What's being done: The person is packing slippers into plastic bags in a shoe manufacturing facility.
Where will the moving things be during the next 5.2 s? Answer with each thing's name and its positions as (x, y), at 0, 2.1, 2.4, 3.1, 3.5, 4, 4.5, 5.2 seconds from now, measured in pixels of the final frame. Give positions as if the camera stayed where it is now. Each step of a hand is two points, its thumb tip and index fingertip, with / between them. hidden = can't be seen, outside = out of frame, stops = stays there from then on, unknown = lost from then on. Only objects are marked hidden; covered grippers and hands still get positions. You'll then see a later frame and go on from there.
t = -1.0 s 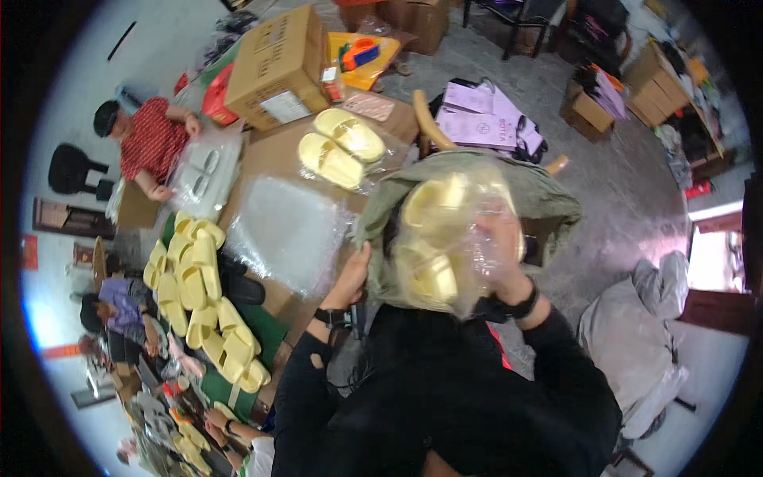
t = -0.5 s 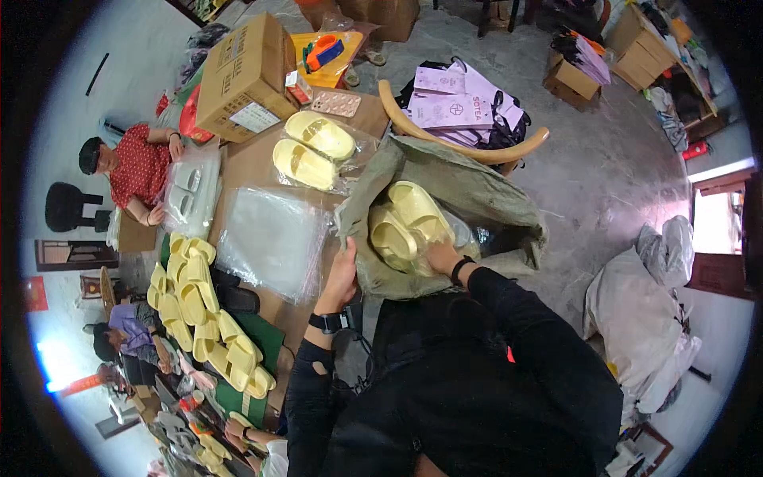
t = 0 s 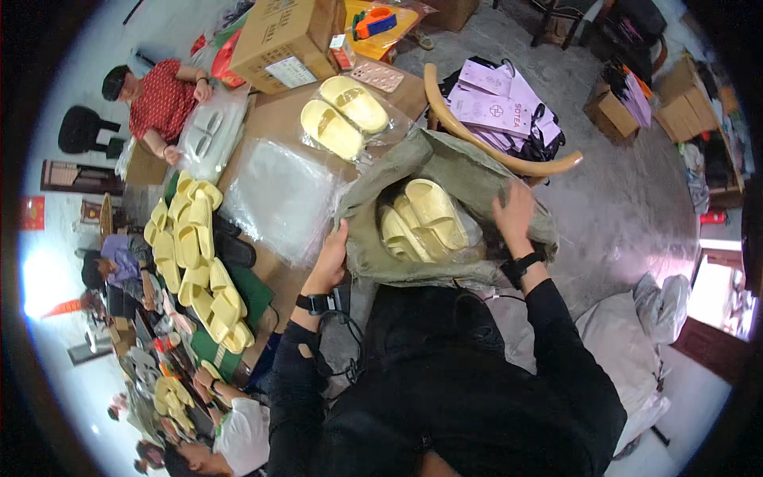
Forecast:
green woven sack: (444, 212) (434, 201) (457, 203) (465, 184) (452, 198) (425, 214) (402, 178) (402, 178)
bagged pair of yellow slippers: (343, 117) (383, 255) (456, 210) (432, 234) (432, 234) (432, 234) hidden hidden
pair of yellow slippers: hidden hidden (172, 258) (172, 258) (188, 298) (196, 279) (187, 301) (234, 215)
left hand: (343, 219)/(361, 222) (356, 214)/(376, 206) (411, 207)/(412, 202) (285, 269)/(282, 256) (212, 291)/(205, 306) (204, 271)/(210, 268) (193, 303)/(192, 300) (238, 209)/(246, 196)
right hand: (498, 197)/(512, 181) (456, 213)/(454, 179) (424, 201)/(423, 194) (469, 169)/(471, 165) (466, 173)/(468, 171) (448, 177)/(455, 171) (358, 182)/(355, 178) (282, 236)/(276, 207)

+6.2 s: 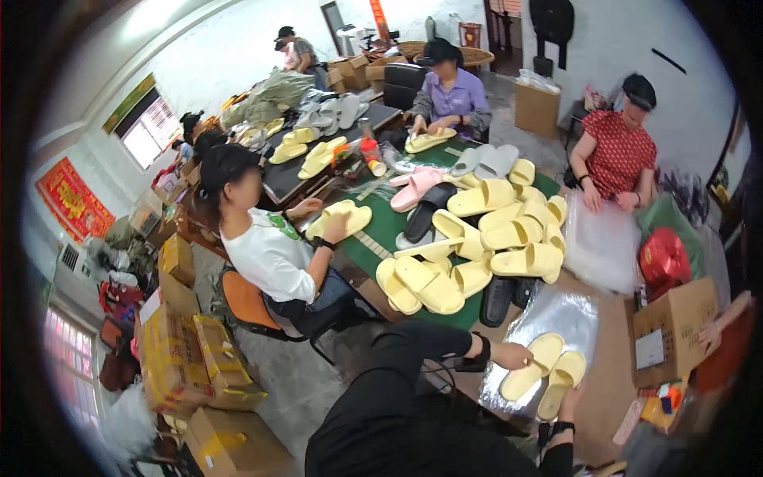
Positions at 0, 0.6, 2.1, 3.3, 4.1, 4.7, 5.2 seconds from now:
pair of yellow slippers: (545, 374) (544, 371) (527, 412) (508, 424) (519, 410) (562, 366) (571, 349)
clear plastic bag: hidden (550, 348) (552, 348) (546, 348) (553, 350) (566, 366) (561, 356)
left hand: (523, 367)/(526, 365) (476, 393)/(491, 385) (499, 370)/(506, 370) (491, 373)/(507, 369) (527, 367)/(538, 362) (524, 390)/(539, 387) (514, 392)/(537, 382)
right hand: (572, 383)/(580, 374) (548, 384)/(557, 384) (532, 426)/(531, 414) (521, 430)/(517, 423) (524, 410)/(525, 409) (549, 382)/(558, 384) (567, 355)/(586, 352)

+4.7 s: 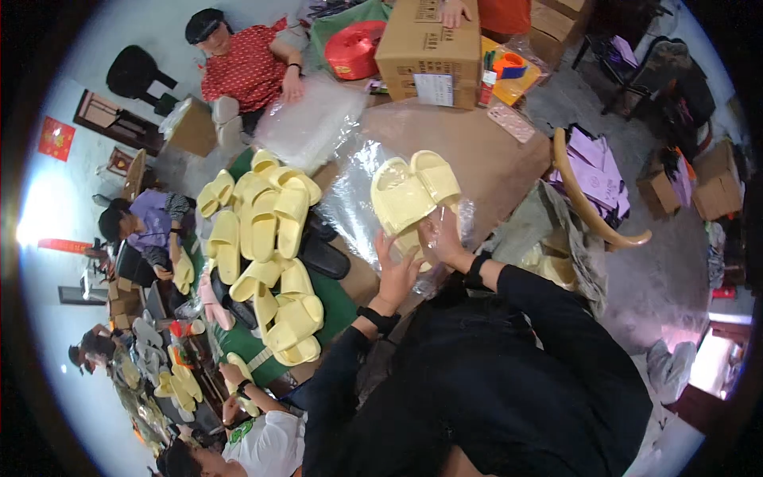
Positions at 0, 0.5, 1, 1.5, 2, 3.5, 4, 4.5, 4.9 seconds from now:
pair of yellow slippers: (416, 200) (405, 184) (383, 220) (464, 140) (459, 145) stops
clear plastic bag: (411, 203) (405, 201) (391, 228) (474, 151) (473, 162) stops
pair of yellow slippers: hidden (283, 290) (283, 290) (283, 290) (283, 290) (284, 288) (298, 291) (360, 254) (369, 250)
yellow slipper: (292, 324) (292, 324) (292, 324) (298, 319) (286, 323) (272, 299) stops
left hand: (419, 260)/(418, 245) (421, 268)/(417, 241) (380, 265)/(380, 251) (311, 307)/(298, 311) (301, 307)/(294, 310) (285, 296)/(279, 299) (301, 296)/(299, 298) (373, 267)/(374, 263) (368, 275)/(331, 264)
right hand: (422, 226)/(429, 215) (402, 196)/(407, 174) (396, 193)/(391, 203) (472, 133)/(470, 129) (367, 384)/(363, 374) (328, 335)/(332, 332) (357, 277)/(349, 258) (373, 260)/(369, 250) (356, 245)/(356, 228)

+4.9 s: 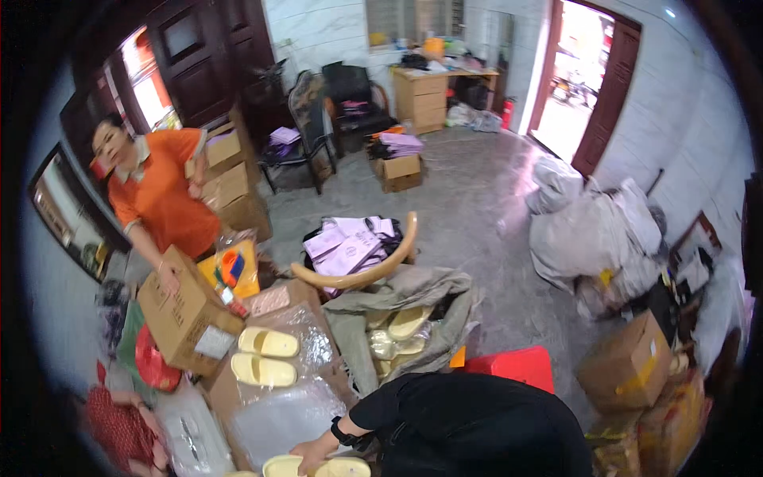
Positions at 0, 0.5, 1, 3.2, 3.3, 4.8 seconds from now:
pair of yellow slippers: (312, 469) (305, 432) (313, 414) (317, 407) (316, 409) (345, 415)
left hand: outside (298, 438)/(273, 444) (294, 433)/(278, 436) (375, 437)/(361, 427) (375, 437)/(361, 428) (347, 450)/(308, 453)
right hand: (302, 475)/(291, 467) (288, 439)/(279, 437) (298, 388)/(307, 376) (333, 419)/(327, 414) (332, 419)/(325, 415) (342, 423)/(337, 424)

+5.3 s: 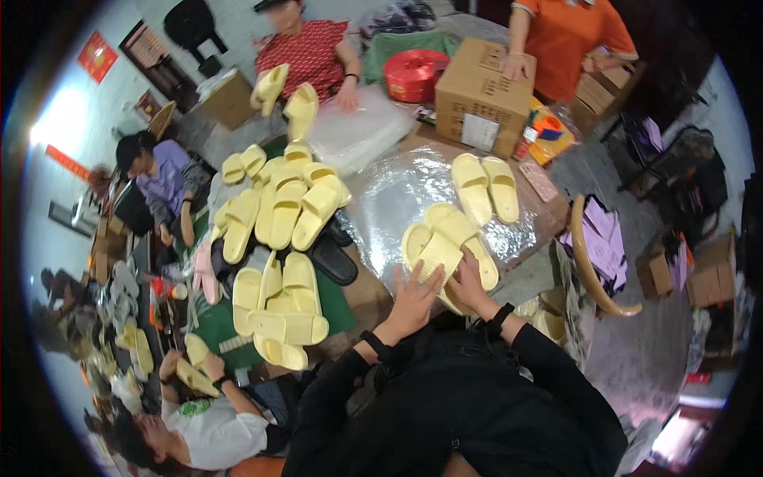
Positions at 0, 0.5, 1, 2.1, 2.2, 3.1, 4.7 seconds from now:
pair of yellow slippers: (448, 253) (421, 224) (392, 266) (447, 202) (442, 205) (409, 206) (409, 206)
clear plastic bag: (411, 215) (414, 225) (390, 278) (462, 215) (458, 219) (423, 222) (423, 222)
yellow slipper: (288, 327) (288, 327) (288, 327) (294, 319) (296, 319) (268, 304) hidden
left hand: (425, 302)/(442, 274) (438, 294)/(436, 253) (422, 294)/(428, 262) (308, 319)/(299, 317) (312, 324)/(302, 324) (267, 318)/(276, 315) (259, 342)/(266, 324)
right hand: (446, 276)/(452, 254) (421, 248)/(417, 227) (451, 202)/(444, 205) (504, 216)/(510, 203) (490, 227)/(495, 214) (455, 248)/(453, 236) (232, 234)/(228, 225)

